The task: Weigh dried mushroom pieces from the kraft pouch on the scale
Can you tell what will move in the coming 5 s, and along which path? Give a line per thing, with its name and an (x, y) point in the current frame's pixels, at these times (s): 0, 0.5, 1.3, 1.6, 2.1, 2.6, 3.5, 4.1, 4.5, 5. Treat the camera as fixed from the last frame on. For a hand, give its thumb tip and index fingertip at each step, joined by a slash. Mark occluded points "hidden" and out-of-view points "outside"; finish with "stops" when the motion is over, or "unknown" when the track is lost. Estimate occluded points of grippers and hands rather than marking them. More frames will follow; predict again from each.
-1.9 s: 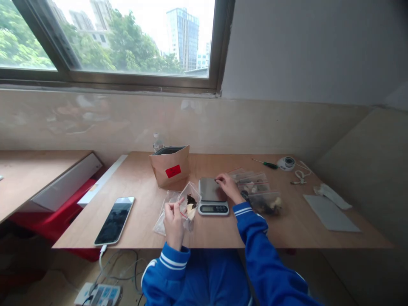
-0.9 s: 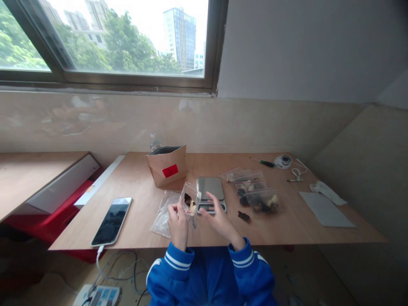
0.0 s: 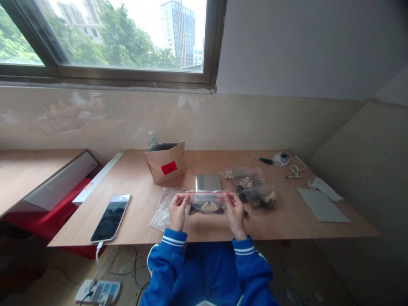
clear zip bag of dried mushrooms: (207, 204) (208, 209) (199, 217) (199, 217) (201, 216) (202, 219) (204, 220) (265, 208) stops
left hand: (189, 195)/(188, 198) (191, 200)/(190, 199) (194, 206)/(195, 204) (193, 206)/(193, 205) (196, 208)/(197, 206) (192, 208)/(194, 209) (187, 204)/(191, 205) (197, 207)/(202, 209) (196, 209)/(200, 211) (166, 176)/(164, 172)
right hand: (226, 195)/(224, 195) (229, 202)/(227, 201) (198, 202)/(198, 205) (200, 201)/(199, 204) (202, 204)/(203, 205) (208, 205)/(207, 209) (221, 205)/(218, 208) (278, 190)/(276, 193) (260, 203)/(261, 194) (241, 212)/(237, 208)

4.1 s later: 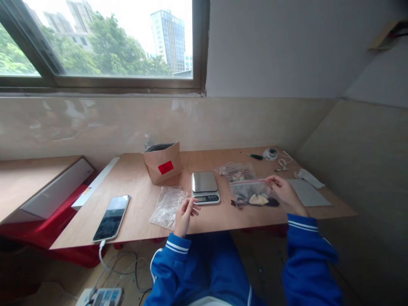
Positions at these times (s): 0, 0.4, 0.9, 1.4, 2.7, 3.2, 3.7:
kraft pouch with red label: (163, 163) (163, 163) (163, 163) (164, 163) (176, 180) stops
dark dried mushroom piece: (233, 203) (233, 203) (233, 201) (207, 178) (204, 179) stops
left hand: (194, 200)/(198, 202) (193, 202)/(197, 205) (163, 173)/(162, 170) (147, 149)/(144, 144) (174, 192)/(174, 191) (170, 190)/(170, 189) (168, 189)/(168, 187)
right hand: (265, 180)/(264, 183) (252, 194)/(252, 187) (235, 204)/(232, 201) (210, 181)/(210, 176) unknown

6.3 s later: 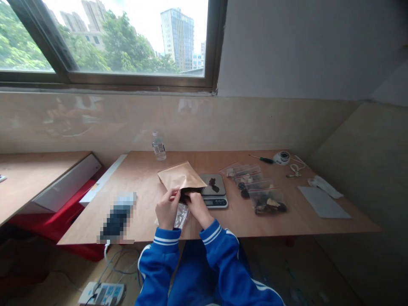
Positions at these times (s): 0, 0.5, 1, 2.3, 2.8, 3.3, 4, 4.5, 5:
kraft pouch with red label: (182, 179) (181, 177) (179, 171) (178, 183) stops
bunch of brown and tan mushroom pieces: hidden (190, 192) (214, 182) stops
tan dried mushroom slice: hidden hidden hidden hidden hidden (183, 202) (208, 181) stops
left hand: (180, 192)/(180, 190) (179, 188)/(178, 186) (169, 171)/(168, 173) (169, 195)/(168, 193) stops
right hand: (186, 198)/(180, 195) (190, 194)/(186, 190) (215, 182)/(214, 180) (171, 191)/(165, 182) unknown

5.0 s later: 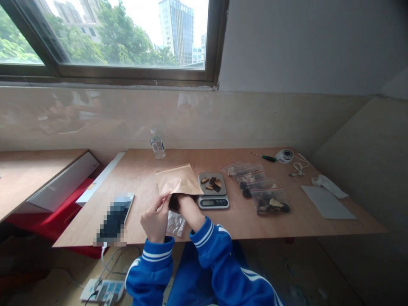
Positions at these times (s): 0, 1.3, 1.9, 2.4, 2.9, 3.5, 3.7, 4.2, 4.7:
brown dried mushroom slices: hidden hidden hidden hidden (182, 201) (207, 187) (207, 187) (208, 191) (208, 191)
left hand: (169, 196)/(167, 192) (167, 195)/(166, 191) (170, 195)/(169, 191) (174, 197)/(174, 194) (173, 196)/(172, 192) (166, 187)/(165, 185) (166, 187)/(165, 185) (169, 188)/(168, 186) (170, 185)/(169, 184)
right hand: (178, 200)/(170, 195) (224, 192)/(221, 190) (186, 208)/(175, 203) (173, 191)/(168, 186) (183, 201)/(177, 198) (208, 191)/(204, 187) (210, 191)/(205, 185) (223, 190)/(220, 186) (234, 193)/(233, 189)

